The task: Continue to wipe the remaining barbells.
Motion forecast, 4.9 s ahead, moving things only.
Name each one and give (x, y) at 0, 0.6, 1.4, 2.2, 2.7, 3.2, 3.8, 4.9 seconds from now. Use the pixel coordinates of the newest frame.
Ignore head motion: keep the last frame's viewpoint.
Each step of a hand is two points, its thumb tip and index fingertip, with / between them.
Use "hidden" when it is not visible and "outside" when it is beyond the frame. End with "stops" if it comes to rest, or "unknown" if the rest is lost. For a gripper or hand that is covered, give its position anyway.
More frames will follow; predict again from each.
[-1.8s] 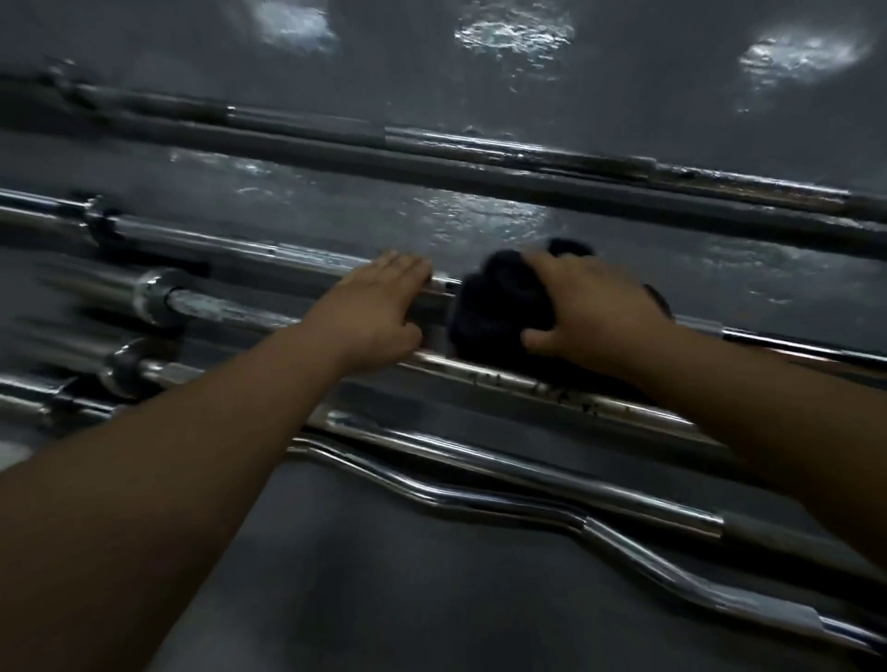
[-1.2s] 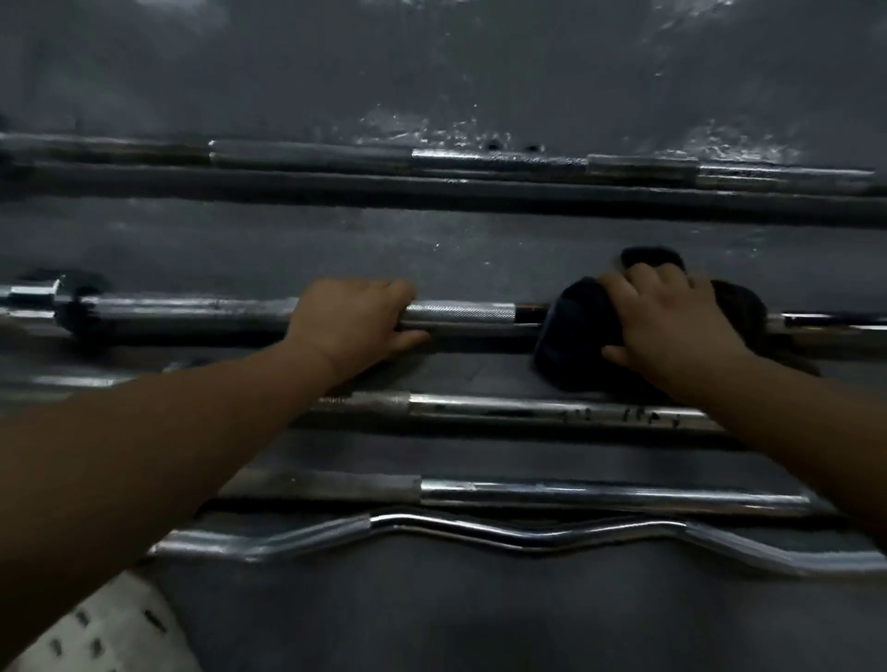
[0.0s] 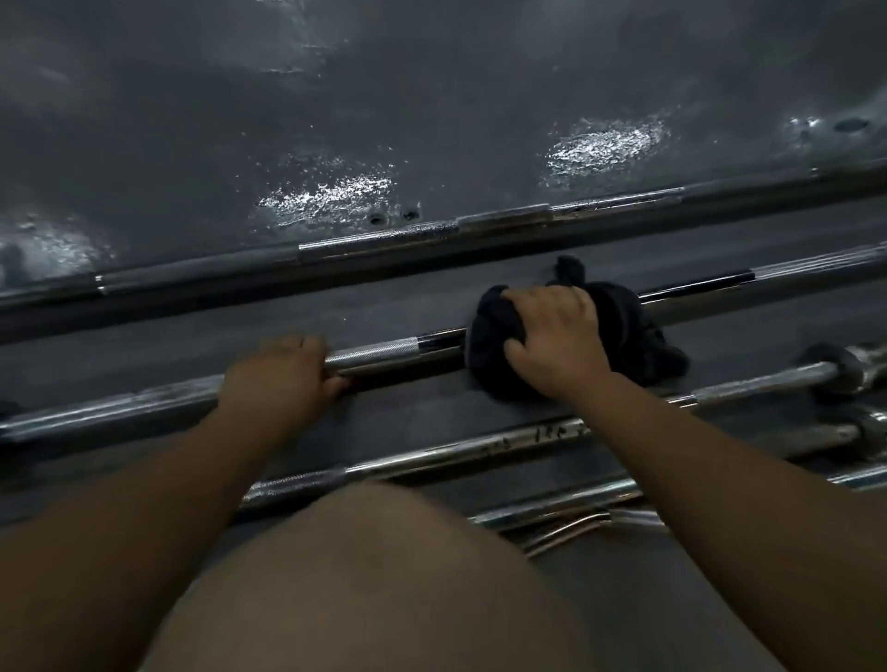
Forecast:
dark navy towel: (582, 333) (591, 340) (568, 365) (517, 350) (504, 329) (457, 340) (313, 347) (338, 381)
long shiny chrome barbell: (589, 308) (611, 322) (617, 363) (582, 321) (588, 302) (525, 317) (467, 310) (428, 356)
left hand: (346, 378)/(319, 357) (421, 390)/(413, 327) (395, 423)/(351, 409) (390, 372)/(347, 357) (242, 408)/(250, 342) (213, 392)/(204, 365) (209, 394)/(184, 369) (193, 436)/(187, 397)
right hand: (513, 344)/(508, 300) (504, 328)/(517, 317) (566, 383)/(552, 338) (410, 349)/(416, 335) (388, 336)/(401, 315) (346, 326)/(372, 323) (217, 387)/(236, 337) (343, 369)/(367, 358)

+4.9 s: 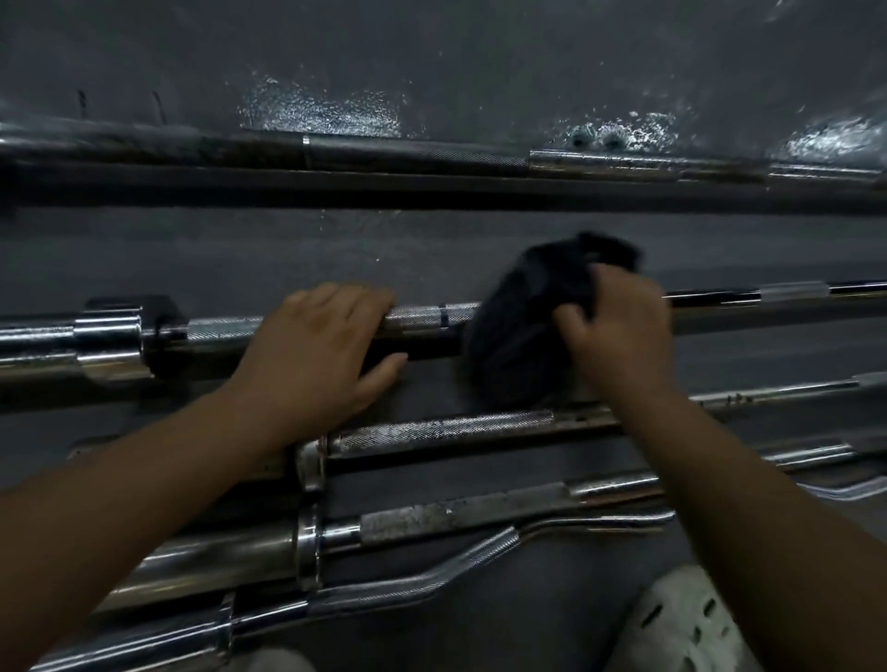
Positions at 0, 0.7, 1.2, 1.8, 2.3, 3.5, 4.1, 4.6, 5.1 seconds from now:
dark navy towel: (538, 316) (516, 277) (516, 276) (480, 273) (502, 309) (428, 259) (501, 270) (496, 255) (527, 255)
long shiny chrome barbell: (790, 291) (798, 247) (796, 247) (659, 263) (661, 260) (662, 251) (662, 254) (659, 251) (680, 257)
left hand: (402, 353)/(382, 307) (353, 290)/(350, 286) (341, 290)/(323, 266) (369, 313)/(345, 292) (361, 307)/(339, 285) (350, 302)/(334, 281) (336, 305)/(308, 272) (352, 305)/(311, 284) (340, 319)/(320, 289)
right hand: (561, 302)/(572, 295) (407, 279)/(413, 234) (384, 312)/(409, 249) (510, 242)/(529, 154) (513, 254)/(528, 205) (404, 316)/(390, 239) (541, 290)/(544, 216) (506, 287)/(536, 209) (522, 278)/(563, 230)

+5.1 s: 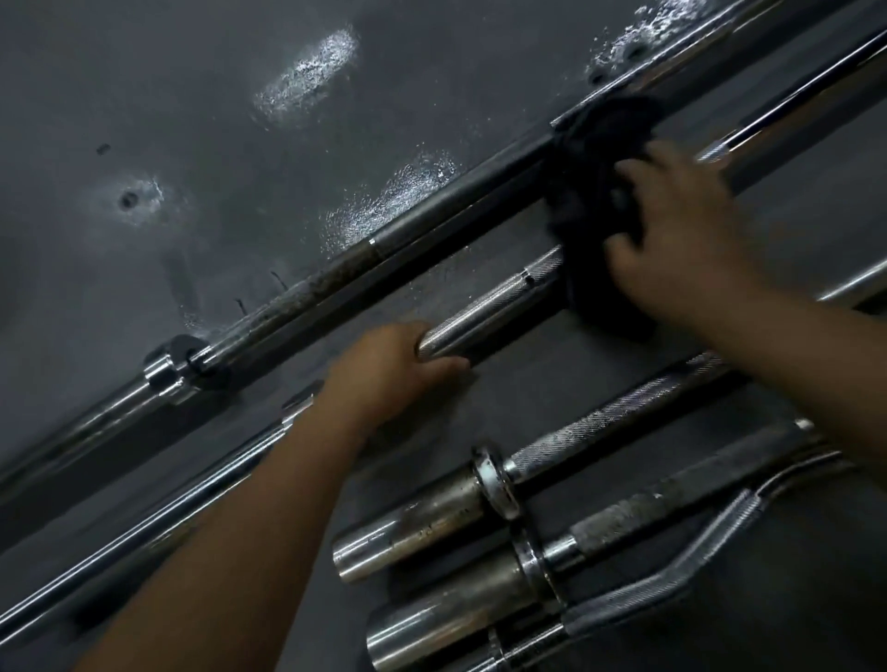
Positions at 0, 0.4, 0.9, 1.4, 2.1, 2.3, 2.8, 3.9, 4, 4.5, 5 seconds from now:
dark navy towel: (599, 215) (571, 236) (546, 241) (572, 249) (433, 349) (429, 352) (495, 318) (520, 337) (433, 372) (532, 338) (575, 295)
long shiny chrome barbell: (776, 111) (785, 113) (747, 138) (742, 145) (625, 234) (605, 247) (432, 369) (467, 406) (469, 397) (474, 391) (523, 348)
left hand: (464, 361)/(437, 345) (459, 367)/(442, 352) (440, 371)/(413, 355) (436, 388)/(412, 359) (263, 411)/(249, 375) (275, 401)/(262, 369) (351, 436)/(316, 395) (438, 524)/(329, 468) (436, 518)/(329, 464) (431, 519)/(324, 456) (418, 521)/(320, 450)
right hand: (604, 238)/(623, 168) (599, 251)/(586, 205) (592, 254)/(580, 204) (612, 253)/(587, 196) (494, 379)/(433, 327) (448, 392)/(413, 330) (542, 341)/(474, 296) (555, 371)/(502, 331) (458, 422)/(418, 390) (553, 362)/(506, 327) (615, 311)/(563, 280)

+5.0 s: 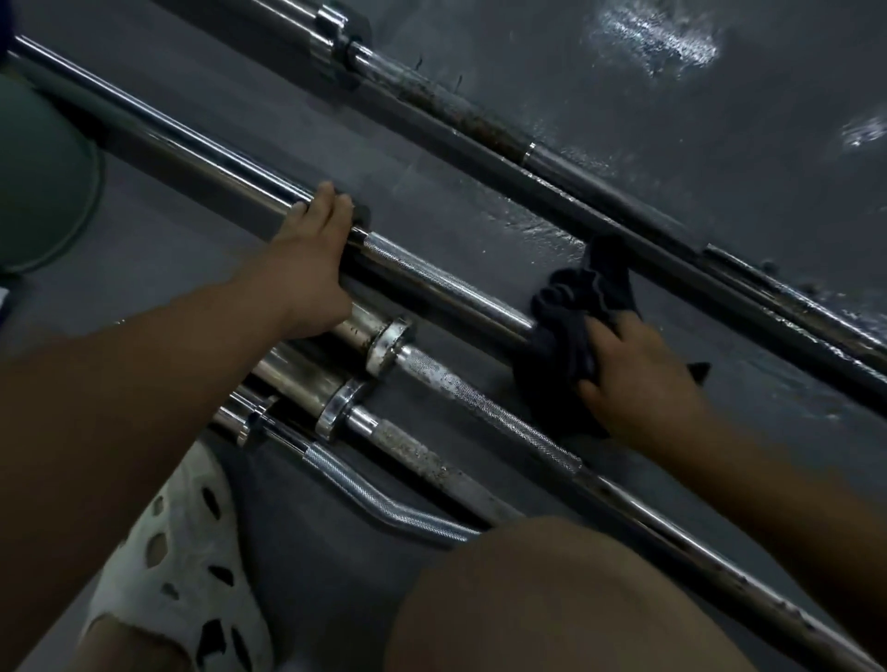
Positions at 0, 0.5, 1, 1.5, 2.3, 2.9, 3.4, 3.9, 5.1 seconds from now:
dark navy towel: (571, 339) (575, 325) (427, 224) (491, 265) (731, 400) outside (872, 495) (822, 450) outside
long shiny chrome barbell: (506, 317) (513, 307) (466, 265) (625, 351) outside outside outside outside outside
left hand: (327, 299)/(342, 191) (341, 279)/(351, 172) (342, 252)/(359, 159) (356, 254)/(361, 157) (519, 338)/(548, 297) (591, 400)/(627, 338) (598, 416)/(646, 344) (716, 470)/(709, 405) outside
right hand: (573, 376)/(578, 324) (576, 387)/(578, 320) (415, 270)/(418, 214) (477, 296)/(487, 252) (736, 476)/(755, 398) outside (861, 571)/outside (824, 488)/(832, 426) outside

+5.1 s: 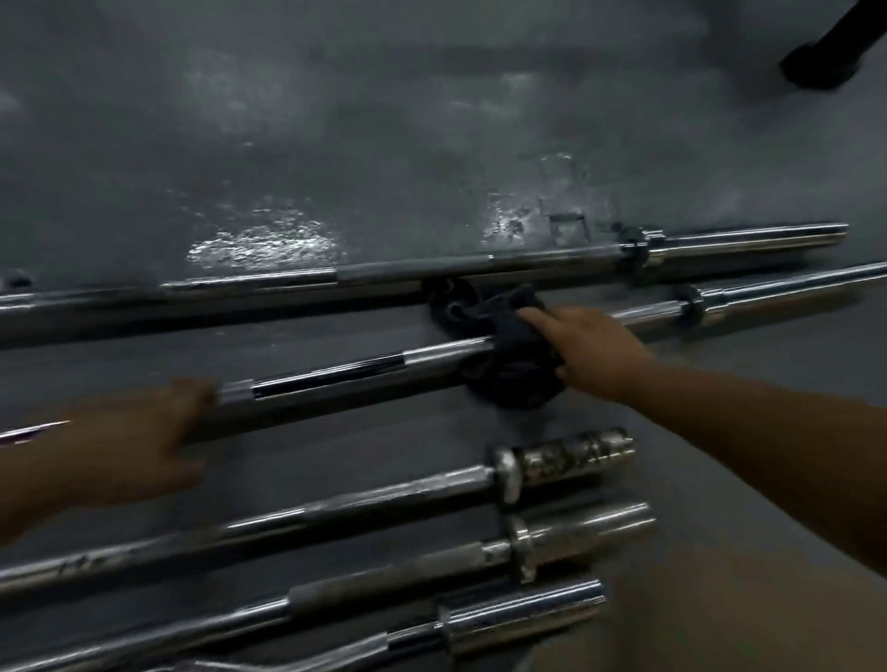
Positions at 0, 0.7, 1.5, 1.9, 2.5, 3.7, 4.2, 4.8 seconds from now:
dark navy towel: (510, 346) (591, 336) (577, 338) (599, 355) (622, 292) (580, 295) (512, 237) (540, 237)
long shiny chrome barbell: (256, 389) (289, 396) (291, 417) (413, 414) stops
long tarnished steel barbell: (208, 287) (208, 287) (208, 287) (208, 287) (306, 284) (308, 319) (291, 269) (266, 254)
left hand: (234, 479)/(227, 393) (450, 429)/(434, 338) (453, 457)/(441, 371) (439, 375)/(424, 332) (423, 307)/(393, 252) (434, 334)/(398, 282) (420, 284)/(393, 234) (403, 288)/(388, 209)
right hand: (565, 374)/(531, 314) (641, 363)/(639, 311) (576, 338)/(591, 325) (617, 326)/(633, 296) (653, 230)/(673, 203) (564, 317)/(593, 269) (503, 275)/(497, 243) (543, 251)/(547, 208)

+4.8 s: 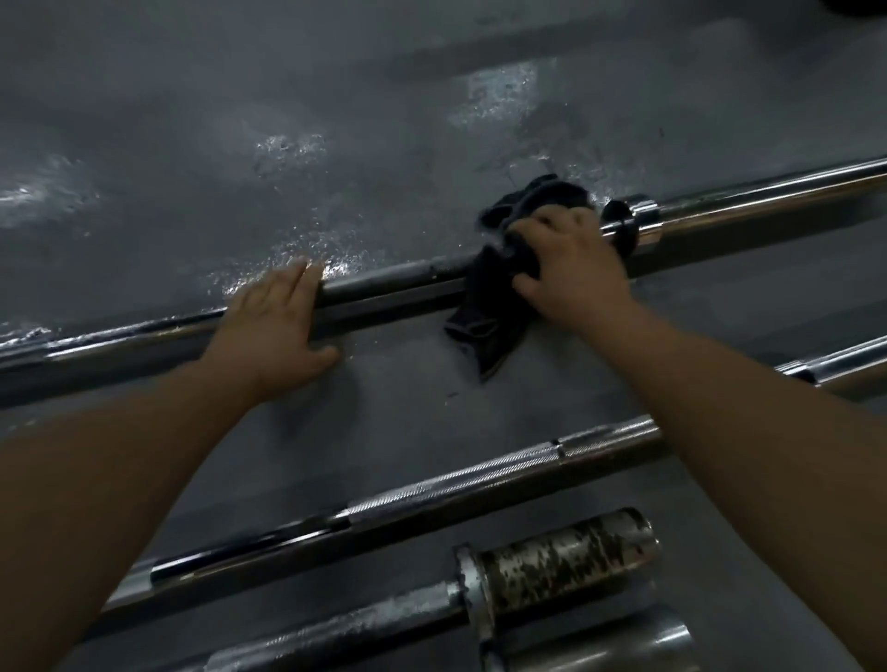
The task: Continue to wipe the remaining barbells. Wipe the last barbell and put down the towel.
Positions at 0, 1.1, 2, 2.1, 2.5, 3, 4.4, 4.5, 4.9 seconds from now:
dark navy towel: (513, 263) (530, 268) (517, 220) (513, 187) (529, 203) (497, 196) (425, 162) (497, 144) (455, 160)
long tarnished steel barbell: (222, 316) (141, 317) (307, 260) (319, 256) (261, 260) (329, 236) (333, 128) (331, 141) (308, 161)
left hand: (341, 351)/(315, 257) outside unknown
right hand: (517, 280)/(517, 227) (550, 259)/(526, 220) (521, 226)/(530, 165) (494, 226)/(513, 169) (523, 226)/(552, 172) (483, 229)/(494, 195) (450, 160)/(419, 121) (525, 142)/(510, 104) (477, 189)/(468, 147)

